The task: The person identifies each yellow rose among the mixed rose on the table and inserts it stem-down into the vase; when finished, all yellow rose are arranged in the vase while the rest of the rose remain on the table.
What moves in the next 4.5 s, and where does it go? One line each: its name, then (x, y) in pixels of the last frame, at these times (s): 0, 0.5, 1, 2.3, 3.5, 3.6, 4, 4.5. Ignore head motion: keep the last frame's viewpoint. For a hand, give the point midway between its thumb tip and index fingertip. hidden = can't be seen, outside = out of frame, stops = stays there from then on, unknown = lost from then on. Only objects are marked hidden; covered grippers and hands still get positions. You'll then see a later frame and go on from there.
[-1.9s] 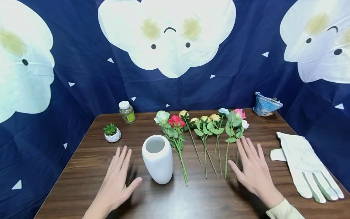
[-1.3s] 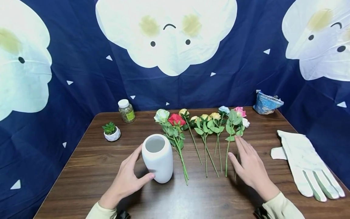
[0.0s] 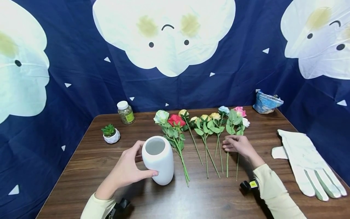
yellow rose: (218, 134) (218, 134) (218, 135) (222, 128) (229, 117) (228, 116) (227, 113) (224, 112)
right hand: (222, 139) (217, 141) (213, 143) (219, 136) (224, 125) (224, 124) (222, 123) (219, 123)

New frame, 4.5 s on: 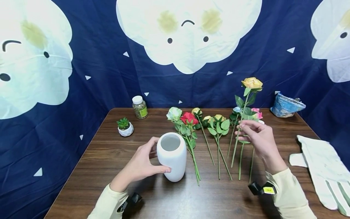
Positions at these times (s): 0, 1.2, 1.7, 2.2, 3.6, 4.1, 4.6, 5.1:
yellow rose: (243, 113) (232, 107) (227, 105) (224, 100) (224, 92) (214, 92) (192, 95) (177, 99)
right hand: (235, 124) (223, 119) (218, 116) (212, 111) (207, 102) (197, 104) (177, 113) (167, 120)

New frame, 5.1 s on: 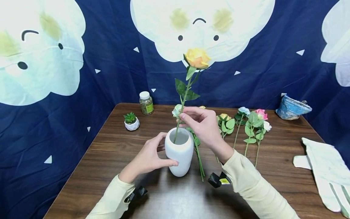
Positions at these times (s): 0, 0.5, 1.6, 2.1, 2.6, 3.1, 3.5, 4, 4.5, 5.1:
yellow rose: (185, 96) (178, 98) (171, 102) (166, 121) (165, 128) stops
right hand: (176, 115) (171, 118) (168, 122) (169, 124) (233, 110) (241, 115) (237, 121) (231, 129) (226, 134) (222, 137)

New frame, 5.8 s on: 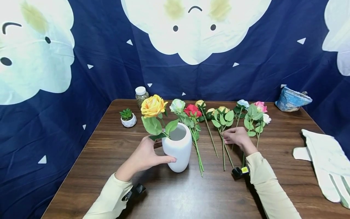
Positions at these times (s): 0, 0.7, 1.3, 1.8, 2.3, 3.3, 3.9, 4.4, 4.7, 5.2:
yellow rose: (223, 130) (228, 124) (233, 118) (237, 114) (242, 110) (251, 101) (255, 99) stops
right hand: (218, 134) (223, 128) (228, 123) (231, 118) (234, 113) (239, 106) (242, 104) stops

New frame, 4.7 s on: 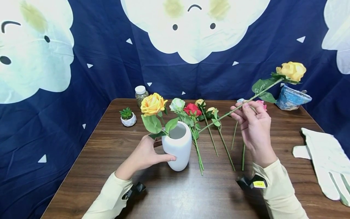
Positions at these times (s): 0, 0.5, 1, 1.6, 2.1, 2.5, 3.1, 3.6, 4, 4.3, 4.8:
yellow rose: (254, 97) (255, 96) (247, 80) (231, 79) (213, 81) (204, 83) (193, 89) (185, 95) (182, 97) (175, 106) (181, 131)
right hand: (240, 103) (239, 101) (230, 88) (212, 91) (195, 98) (188, 101) (181, 107) (176, 113) (174, 114) (175, 118) (221, 110)

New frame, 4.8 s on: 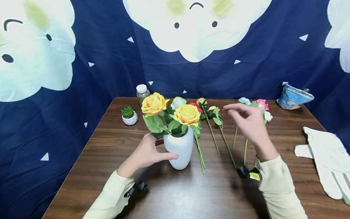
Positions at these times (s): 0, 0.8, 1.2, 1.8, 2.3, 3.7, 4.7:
yellow rose: (221, 129) (221, 129) (221, 129) (221, 129) (221, 129) (221, 129) (228, 122)
right hand: (222, 109) (234, 108) (228, 117) (225, 124) (221, 128) (218, 133) (223, 123)

